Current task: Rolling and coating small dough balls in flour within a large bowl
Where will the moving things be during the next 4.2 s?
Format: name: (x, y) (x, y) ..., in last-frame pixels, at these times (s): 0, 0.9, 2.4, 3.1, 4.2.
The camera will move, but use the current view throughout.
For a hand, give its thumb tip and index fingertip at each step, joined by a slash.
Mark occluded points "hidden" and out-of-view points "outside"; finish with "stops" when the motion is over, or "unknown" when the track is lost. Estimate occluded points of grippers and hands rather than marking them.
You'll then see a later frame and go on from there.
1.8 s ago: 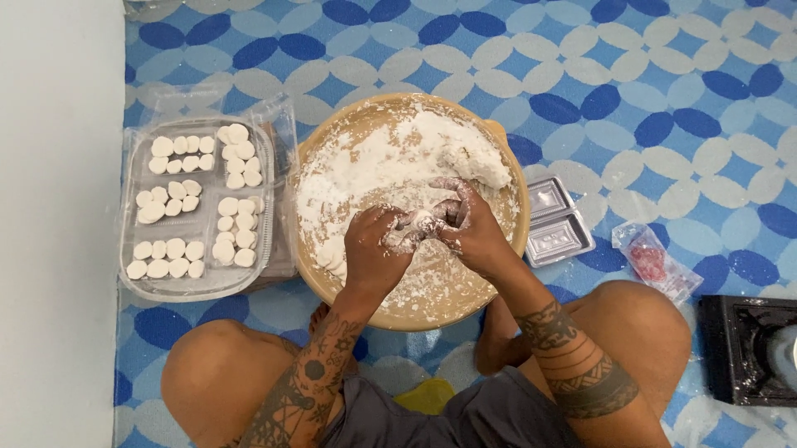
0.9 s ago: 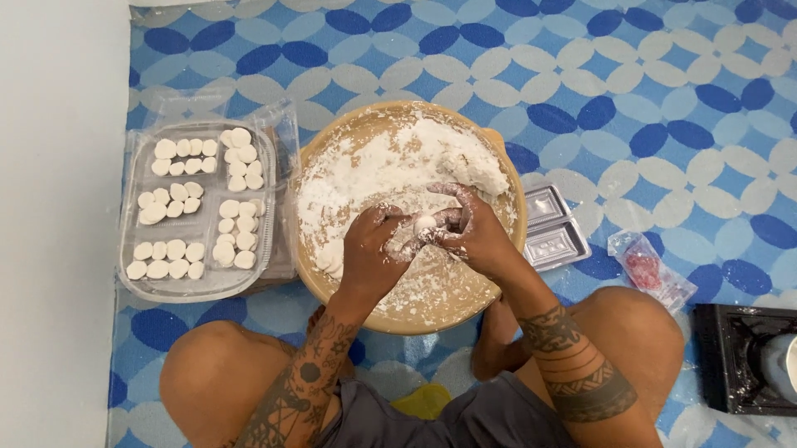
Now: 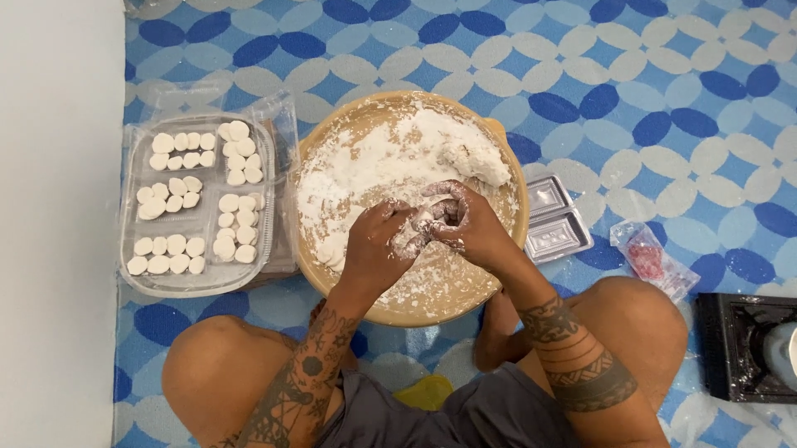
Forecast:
small white dough disc: (421, 219) (420, 211) (418, 209) stops
left hand: (416, 236)/(413, 220) (417, 236)/(410, 212) (415, 220)/(410, 221) (402, 211)/(402, 215) (413, 221)/(409, 225)
right hand: (425, 222)/(426, 191) (429, 212)/(427, 185) (423, 201)/(420, 204) stops

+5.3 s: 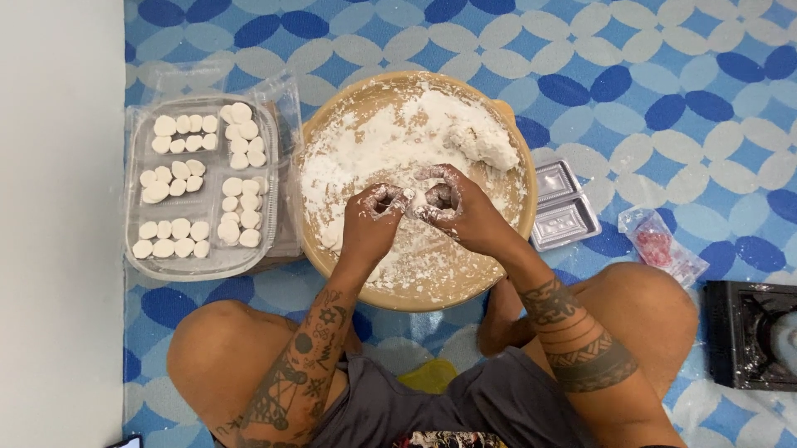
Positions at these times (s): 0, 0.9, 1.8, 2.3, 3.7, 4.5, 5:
small white dough disc: (413, 199) (392, 199) (336, 238) (326, 229) stops
small white dough piece: hidden (467, 226) (465, 229) (430, 203) (421, 194) (405, 193) (429, 202)
left hand: (406, 202)/(408, 205) (382, 210)/(380, 203) (319, 240)/(318, 230) (403, 247)/(396, 200) (408, 201)/(415, 185) (415, 208)/(409, 189) (427, 211)/(420, 202)
right hand: (419, 208)/(416, 174) (468, 169)/(473, 156) (471, 235)/(471, 218) (436, 208)/(431, 193) (438, 186)/(433, 181) (477, 188)/(477, 175) (435, 213)/(432, 203)

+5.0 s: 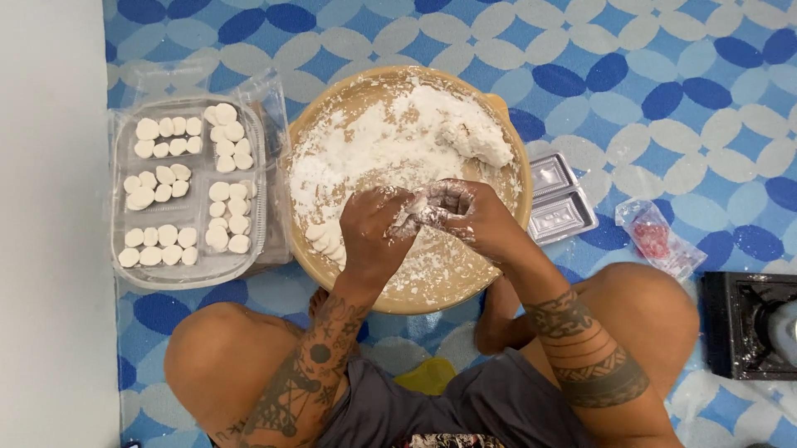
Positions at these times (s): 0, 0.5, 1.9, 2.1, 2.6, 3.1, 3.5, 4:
small white dough piece: (417, 205) (418, 207) (413, 197) (426, 188) (426, 185) (414, 202) (421, 199) (426, 205)
left hand: (416, 213)/(409, 205) (425, 209)/(412, 206) (407, 209)/(403, 199) (415, 216)/(411, 197) (417, 215)/(409, 184) (403, 217)/(400, 213) (422, 211)/(408, 196) (416, 213)/(408, 209)
right hand: (424, 215)/(422, 205) (426, 195)/(426, 204) (413, 193)/(406, 169) (424, 196)/(421, 168) (432, 184)/(431, 166) (420, 197)/(419, 190) (439, 187)/(435, 179) (425, 203)/(426, 197)

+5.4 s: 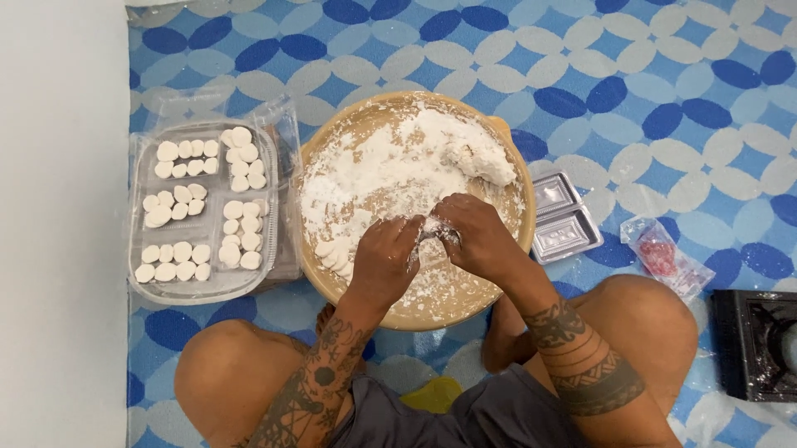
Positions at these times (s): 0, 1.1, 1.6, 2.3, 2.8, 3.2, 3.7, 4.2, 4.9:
small white dough piece: (430, 227) (428, 210) (428, 222) (432, 213) (424, 207) (429, 219) stops
left hand: (412, 248)/(422, 219) (406, 231)/(411, 212) (408, 243)/(414, 217) (415, 225)/(414, 211) (423, 224)/(410, 209) (425, 229)/(410, 206) (417, 231)/(419, 216) (414, 219)/(412, 208) (412, 228)/(414, 228)
right hand: (436, 227)/(440, 230) (430, 219)/(425, 200) (434, 228)/(432, 227) (440, 208)/(445, 196) (426, 215)/(423, 209) (435, 222)/(421, 218) (440, 226)/(435, 170) (436, 225)/(439, 171) (432, 226)/(434, 171)

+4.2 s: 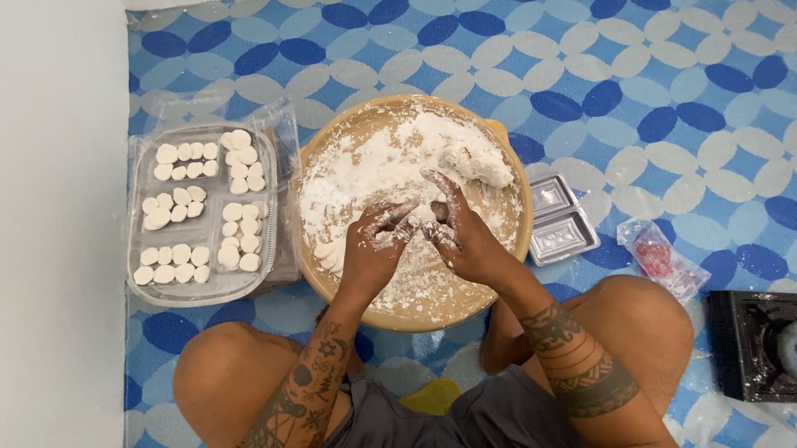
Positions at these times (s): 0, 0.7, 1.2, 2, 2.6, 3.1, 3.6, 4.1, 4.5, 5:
left hand: (413, 220)/(411, 210) (411, 230)/(413, 230) (412, 219)/(407, 209) (431, 240)/(423, 218) (425, 238)/(413, 213) (408, 233)/(408, 228) (414, 226)/(408, 212) (414, 220)/(411, 214) (414, 227)/(413, 217) (413, 232)/(416, 225)
right hand: (434, 227)/(438, 173) (431, 228)/(432, 174) (430, 219)/(429, 220) (433, 217)/(432, 193) (424, 223)/(420, 198) (427, 228)/(422, 207) (436, 213)/(435, 189) (437, 218)/(435, 213) (433, 219)/(429, 202) (443, 226)/(444, 172)

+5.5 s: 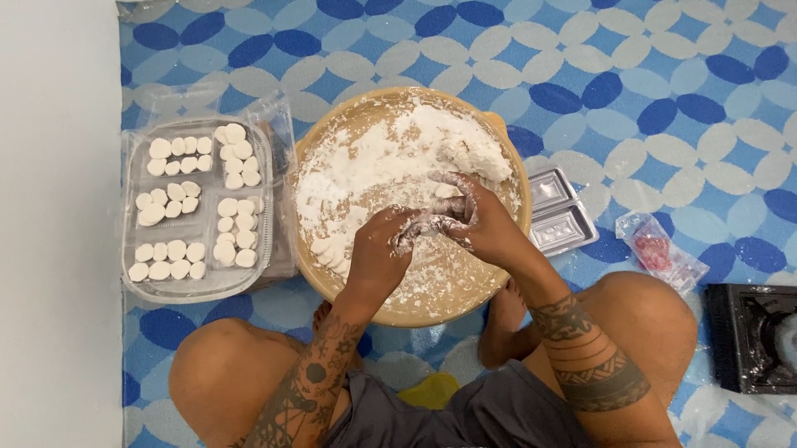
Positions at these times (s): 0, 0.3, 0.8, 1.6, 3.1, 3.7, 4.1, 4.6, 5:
small white dough piece: (425, 221) (423, 213) (421, 217) (368, 222) hidden hidden hidden hidden hidden
left hand: (409, 230)/(415, 221) (411, 223)/(412, 211) (417, 220)/(411, 210) (362, 227)/(363, 220) (386, 245)/(390, 222) (393, 271)/(397, 244) (392, 277)/(398, 250) (392, 277)/(398, 249) (386, 280)/(388, 255)
right hand: (440, 222)/(437, 175) (438, 215)/(435, 172) (432, 216)/(433, 174) (430, 243)/(428, 211) (449, 209)/(445, 189) (473, 220)/(461, 214) (485, 205)/(490, 191) (479, 214)/(472, 214) (485, 214)/(483, 205)

